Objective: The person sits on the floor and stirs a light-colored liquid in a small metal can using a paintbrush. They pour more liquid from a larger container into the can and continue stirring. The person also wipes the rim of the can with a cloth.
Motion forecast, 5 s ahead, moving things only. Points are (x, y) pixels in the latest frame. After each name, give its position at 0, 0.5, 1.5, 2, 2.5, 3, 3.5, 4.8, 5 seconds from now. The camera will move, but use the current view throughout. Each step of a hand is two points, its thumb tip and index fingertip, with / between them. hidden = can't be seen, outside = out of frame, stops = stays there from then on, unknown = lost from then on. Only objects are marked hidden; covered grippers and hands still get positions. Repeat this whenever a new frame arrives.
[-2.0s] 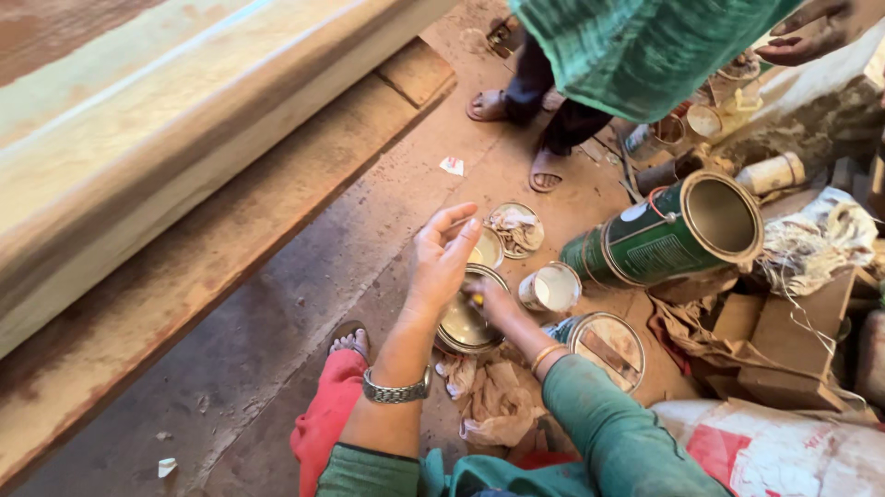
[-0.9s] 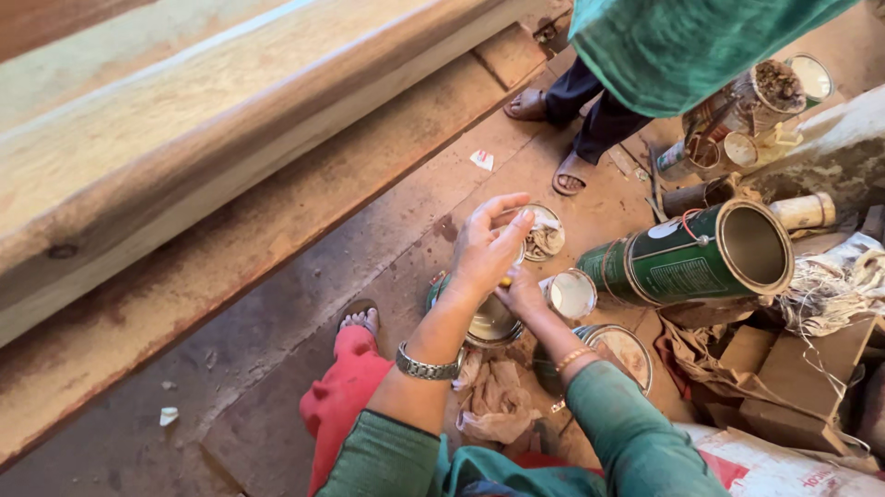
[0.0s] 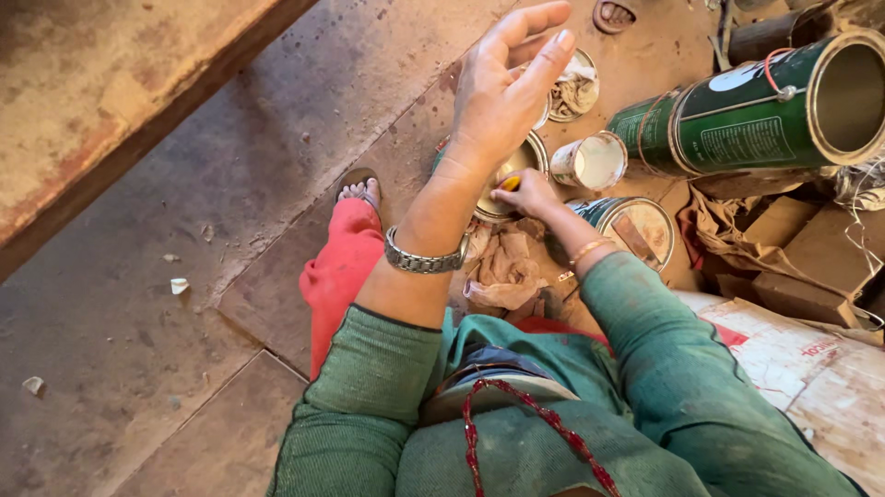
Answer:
paintbrush with red and yellow handle: (507, 184) (504, 185) (521, 160) (530, 147) (517, 164) (473, 190) (466, 192) (467, 172) (467, 158)
green paint can with cream liquid: (503, 179) (503, 179) (503, 179) (503, 179) (503, 179) (509, 169) (500, 168) (473, 146) (471, 140)
left hand: (568, 42)/(563, 10) (566, 45)/(562, 16) (570, 41)/(562, 14) (570, 39)/(556, 13) (569, 37)/(557, 15) (561, 47)/(558, 39) (458, 84)/(454, 70) (392, 178)/(405, 187) (377, 175)/(394, 182)
right hand: (496, 198)/(502, 190) (499, 191)/(499, 179) (508, 165)/(503, 146) (506, 151)/(507, 142) (492, 170)/(492, 165) (460, 201)/(474, 181) (456, 203)/(465, 189) (446, 183)/(454, 167) (452, 172)/(458, 156)

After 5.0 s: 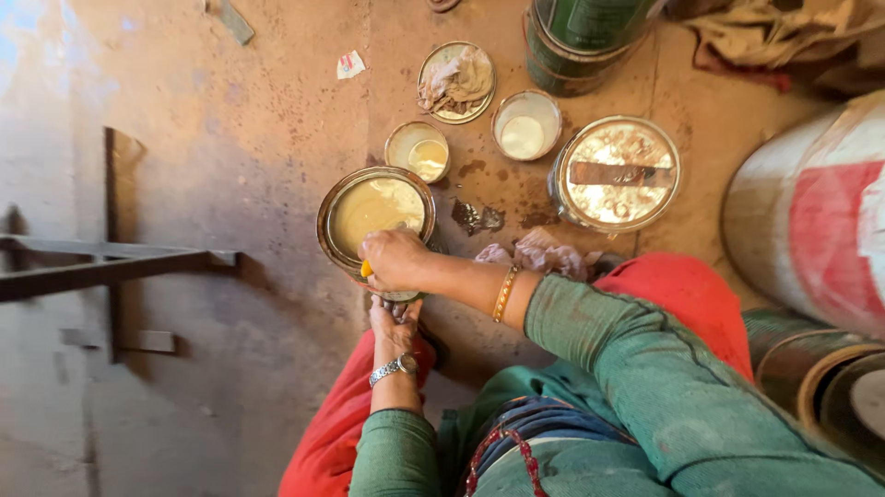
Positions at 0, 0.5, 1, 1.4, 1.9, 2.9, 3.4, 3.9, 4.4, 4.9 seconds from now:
paintbrush with red and yellow handle: (376, 255) (357, 252) (357, 240) (354, 225) (354, 217) (380, 209) (404, 202) (423, 173) (430, 164) (418, 146)
green paint can with cream liquid: (378, 228) (375, 243) (376, 242) (375, 242) (375, 239) (381, 205) (402, 186) (436, 174) (430, 199) (420, 182)
left hand: (373, 293)/(389, 284) (348, 310)/(365, 302) (335, 309)/(361, 310) (323, 309)/(347, 320) (317, 309)/(341, 321) (334, 276)/(362, 285) (361, 248)/(385, 251) (357, 237)/(387, 248) (335, 250)/(367, 257) (316, 245)/(353, 247)
right hand: (373, 279)/(369, 261) (361, 265)/(361, 251) (362, 257)/(361, 245) (357, 247)/(359, 231) (357, 241)/(358, 226) (365, 235)/(366, 218) (385, 240)/(386, 228) (421, 194)/(426, 181) (421, 187)/(427, 162) (408, 172)/(416, 147)

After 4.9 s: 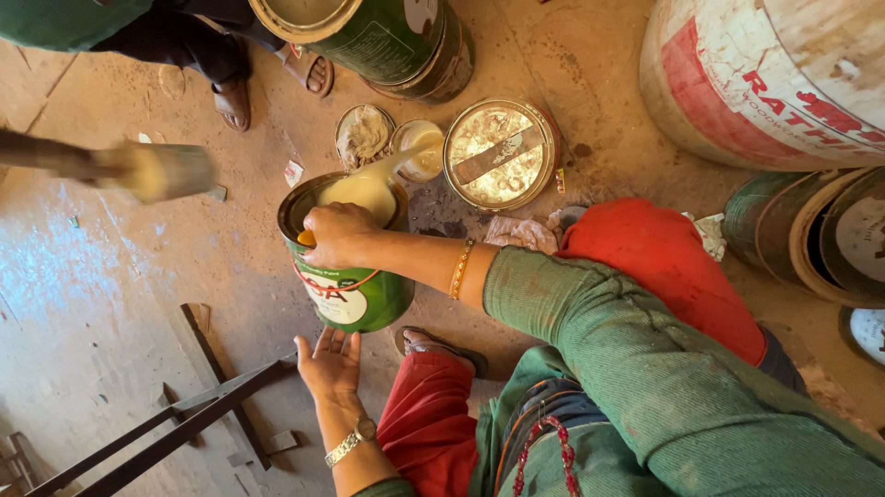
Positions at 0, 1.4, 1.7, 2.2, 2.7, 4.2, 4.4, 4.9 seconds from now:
paintbrush with red and yellow handle: (311, 235) (338, 234) (356, 238) (392, 245) (403, 258) (386, 202) (363, 233) (413, 253)
green paint can with cream liquid: (347, 253) (363, 224) (364, 215) (390, 221) (389, 237) stops
left hand: (296, 337)/(335, 323) (335, 301)/(372, 295) (358, 278)/(391, 272) (383, 284)/(401, 264) (376, 296)/(403, 287) (211, 332)/(223, 294) (213, 329)/(224, 291) (202, 337)/(216, 294)
right hand: (310, 259)/(314, 234) (325, 260)/(330, 238) (342, 262)/(340, 253) (393, 288)/(390, 273) (408, 285)/(404, 279) (376, 185)/(383, 190) (361, 228)/(361, 221) (442, 243)/(423, 257)

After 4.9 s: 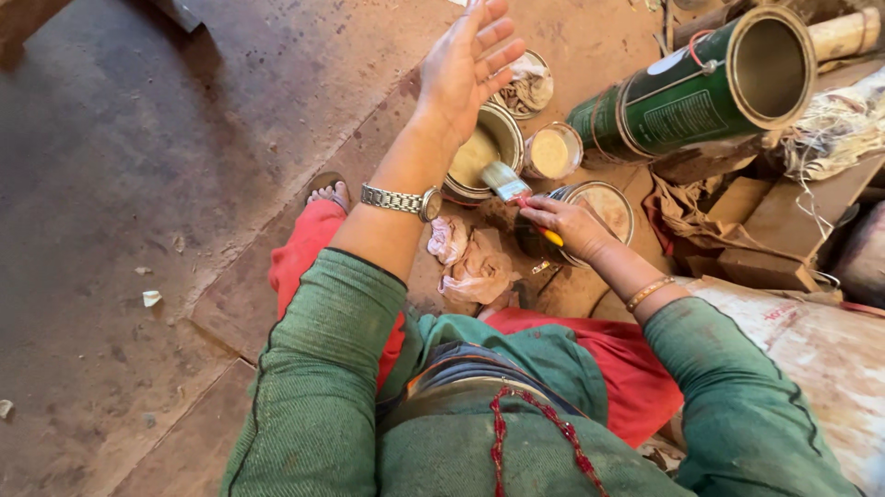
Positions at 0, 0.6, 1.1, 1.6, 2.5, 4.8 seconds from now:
paintbrush with red and yellow handle: (523, 202) (543, 163) (556, 172) (513, 197) (517, 150) (490, 129)
right hand: (544, 228)/(525, 214) (565, 170)/(561, 160) (576, 166)/(564, 172) (527, 220)/(507, 207) (525, 165)/(536, 141) (477, 270)/(493, 233)

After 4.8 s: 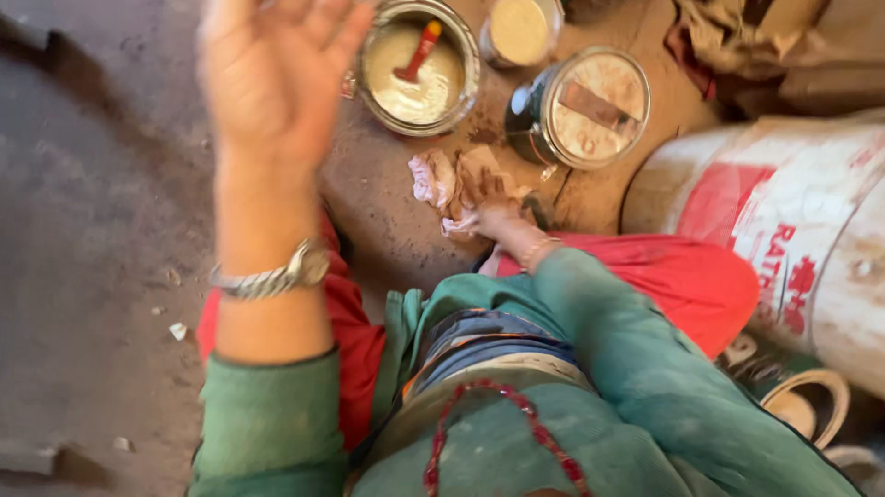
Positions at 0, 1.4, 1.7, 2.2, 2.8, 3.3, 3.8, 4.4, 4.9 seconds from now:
cream cloth: outside outside outside outside outside outside outside outside (537, 19)
crumpled pink and tan rags: (463, 189) (588, 171) (619, 162) (661, 175) (632, 160) stops
right hand: (469, 216)/(471, 169) (621, 171)/(623, 167) (687, 148)/(688, 141) (712, 173)/(724, 145) outside outside outside outside outside

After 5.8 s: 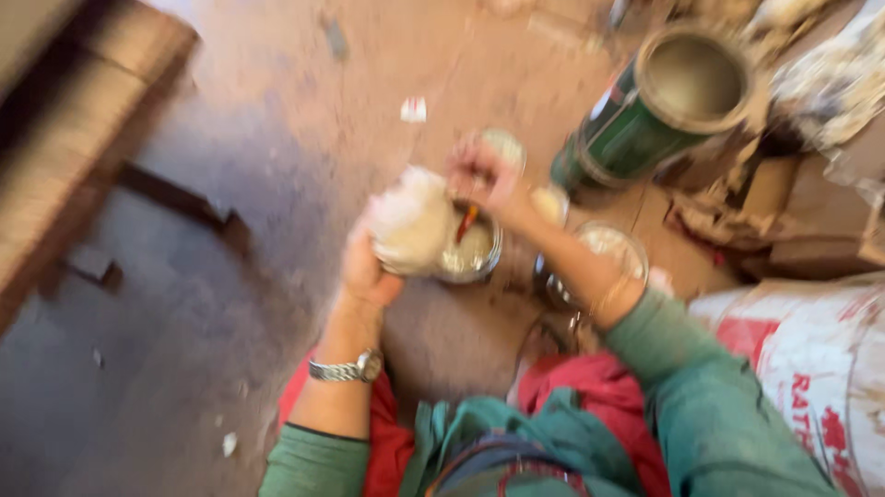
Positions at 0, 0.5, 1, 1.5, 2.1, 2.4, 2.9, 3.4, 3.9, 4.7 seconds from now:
round metal can lid: (498, 155) (498, 155) (498, 155) (498, 155) (498, 155) (518, 160) (497, 125) (489, 172) (478, 244) (468, 245)
cream cloth: (412, 222) (335, 171) (329, 183) (375, 169) (364, 189) (340, 205) (339, 200) (344, 207) (354, 213) (357, 220)
small brown stained rag: (470, 168) (486, 146) (501, 146) (484, 188) (469, 250) (469, 250) (469, 250) (469, 250) hidden hidden
left hand: (372, 195)/(405, 182) (276, 174)/(313, 160) (269, 186)/(309, 179) (317, 171)/(365, 160) (303, 191)/(351, 183) (280, 209)/(319, 200) (285, 209)/(330, 194) (293, 215)/(333, 183) (296, 213)/(340, 181) (296, 213)/(340, 180)
right hand: (459, 171)/(458, 156) (503, 164)/(502, 150) (503, 141)/(509, 133) (493, 153)/(480, 170) (509, 174)/(509, 173) (507, 186)/(508, 189) (497, 149)/(503, 148) (544, 175)/(538, 175) (518, 255)/(522, 258) (475, 244)/(471, 239)

